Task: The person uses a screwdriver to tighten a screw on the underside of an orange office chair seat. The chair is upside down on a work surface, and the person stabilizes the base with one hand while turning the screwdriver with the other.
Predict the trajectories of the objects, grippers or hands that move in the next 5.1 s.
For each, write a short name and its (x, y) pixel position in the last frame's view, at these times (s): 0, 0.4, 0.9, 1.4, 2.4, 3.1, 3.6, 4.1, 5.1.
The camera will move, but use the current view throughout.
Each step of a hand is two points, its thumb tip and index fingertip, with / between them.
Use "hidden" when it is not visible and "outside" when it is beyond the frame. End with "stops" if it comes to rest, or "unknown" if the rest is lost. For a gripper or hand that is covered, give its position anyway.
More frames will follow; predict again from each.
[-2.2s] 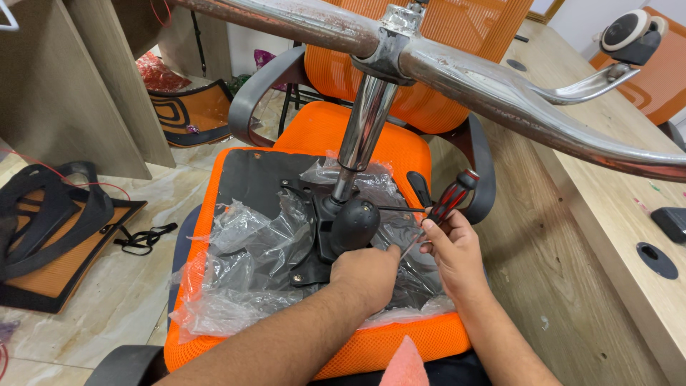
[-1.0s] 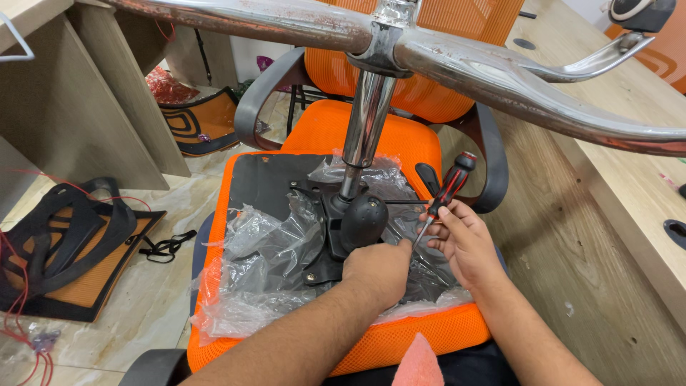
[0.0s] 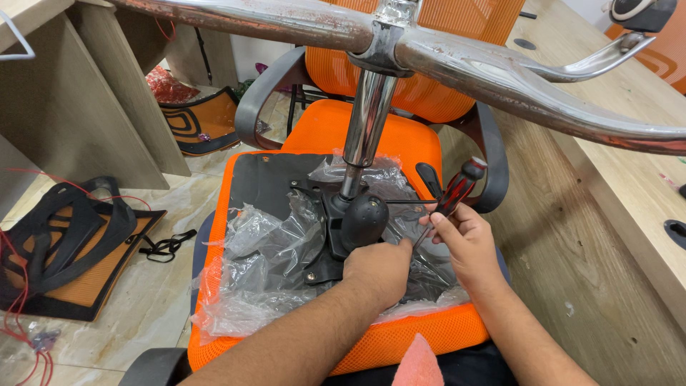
red and black screwdriver: (450, 200) (459, 206) (463, 211) (450, 207) (464, 210) (458, 206) (452, 205) (466, 200) (422, 214)
left hand: (391, 275)/(400, 253) (391, 274)/(400, 254) (392, 275)/(400, 254) (393, 273)/(401, 255) (392, 274)/(399, 255) (391, 274)/(399, 255) (392, 275)/(399, 255) (390, 277)/(396, 257) (395, 281)/(400, 274)
right hand: (436, 217)/(430, 208) (452, 210)/(440, 208) (442, 211)/(442, 212) (434, 222)/(430, 213) (448, 209)/(441, 210) (447, 212)/(438, 209) (435, 216)/(434, 212) (457, 209)/(451, 199) (423, 229)/(426, 215)

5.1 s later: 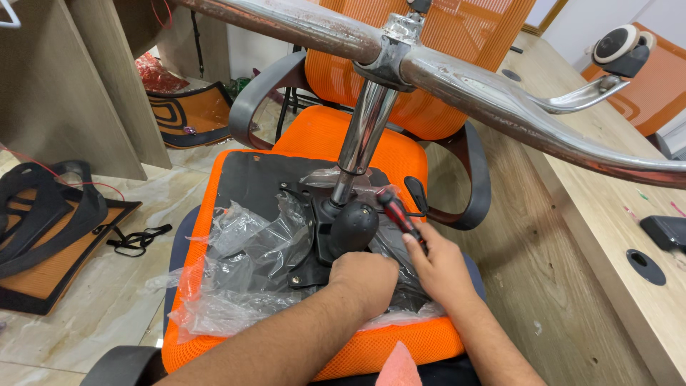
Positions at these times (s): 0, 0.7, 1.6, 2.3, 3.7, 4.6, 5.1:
red and black screwdriver: (407, 225) (398, 231) (389, 245) (396, 229) (393, 247) (393, 246) (399, 233)
left hand: (377, 289)/(382, 283) (377, 283)/(384, 265) stops
right hand: (407, 239)/(410, 226) (399, 243)/(407, 225) (396, 257)/(397, 242) (405, 244)/(408, 231) (399, 262)/(406, 248) (401, 260)/(408, 251) (405, 248)/(413, 240)

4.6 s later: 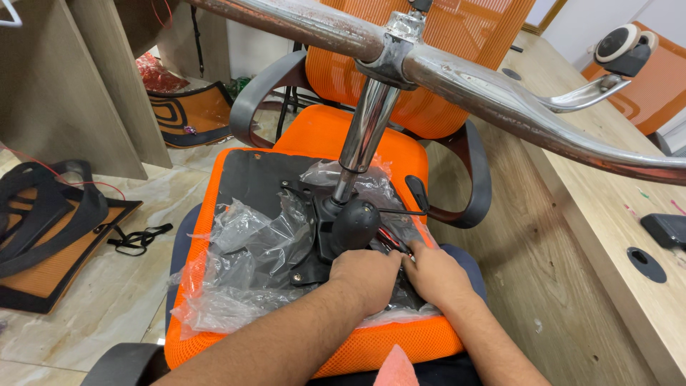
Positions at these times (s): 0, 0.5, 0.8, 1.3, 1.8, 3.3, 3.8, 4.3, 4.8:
red and black screwdriver: (394, 242) (401, 230) (397, 240) (420, 212) (390, 245) (454, 209) (453, 215) (428, 217) (432, 215)
right hand: (403, 257)/(410, 248) (406, 245)/(415, 237) (402, 250)/(409, 241) (420, 227)/(426, 218) (398, 256)/(404, 255) (453, 218)/(441, 208) (449, 223)/(439, 211) (415, 231)/(420, 222) (419, 227)/(419, 221)

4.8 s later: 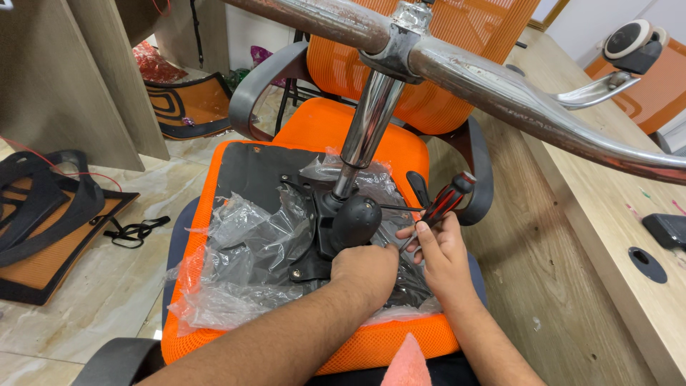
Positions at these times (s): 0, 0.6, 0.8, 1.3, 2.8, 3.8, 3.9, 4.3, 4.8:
red and black screwdriver: (436, 211) (443, 211) (441, 211) (437, 215) (443, 221) (439, 212) (433, 215) (451, 220) (446, 222)
right hand: (422, 223)/(422, 217) (428, 224)/(429, 215) (425, 223)/(428, 217) (412, 229)/(425, 213) (411, 229)/(419, 227) (423, 225)/(417, 214) (411, 231)/(417, 220) (430, 220)/(428, 223) (419, 222)/(424, 222)

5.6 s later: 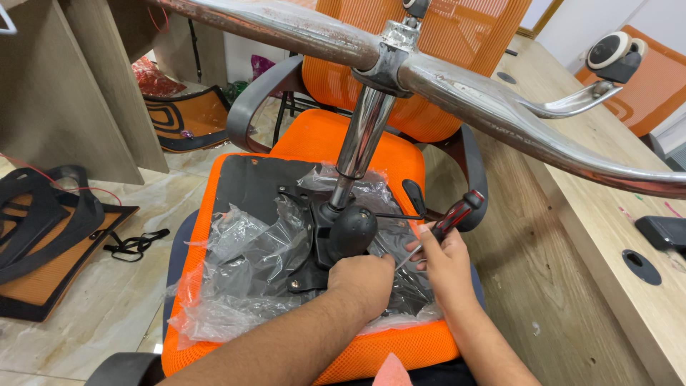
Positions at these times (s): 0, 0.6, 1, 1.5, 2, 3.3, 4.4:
red and black screwdriver: (443, 227) (446, 228) (424, 222) (430, 220) (439, 224) stops
right hand: (423, 229)/(421, 229) (418, 229)/(424, 231) (405, 240)/(414, 227) (417, 236)/(409, 224) (427, 236)/(416, 226) (422, 234)/(414, 226) (420, 230)/(417, 227)

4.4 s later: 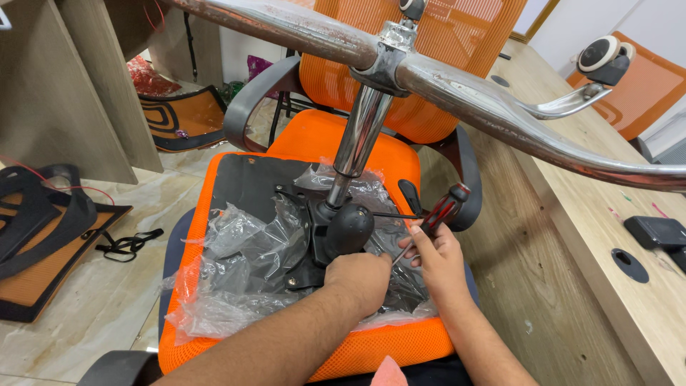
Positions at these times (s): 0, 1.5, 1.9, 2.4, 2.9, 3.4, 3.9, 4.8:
right hand: (415, 228)/(412, 226) (404, 233)/(410, 227) (419, 232)/(419, 212) (413, 229)/(426, 214) (413, 231)/(422, 212) (410, 230)/(424, 215) (418, 231)/(423, 214) (418, 231)/(425, 209)

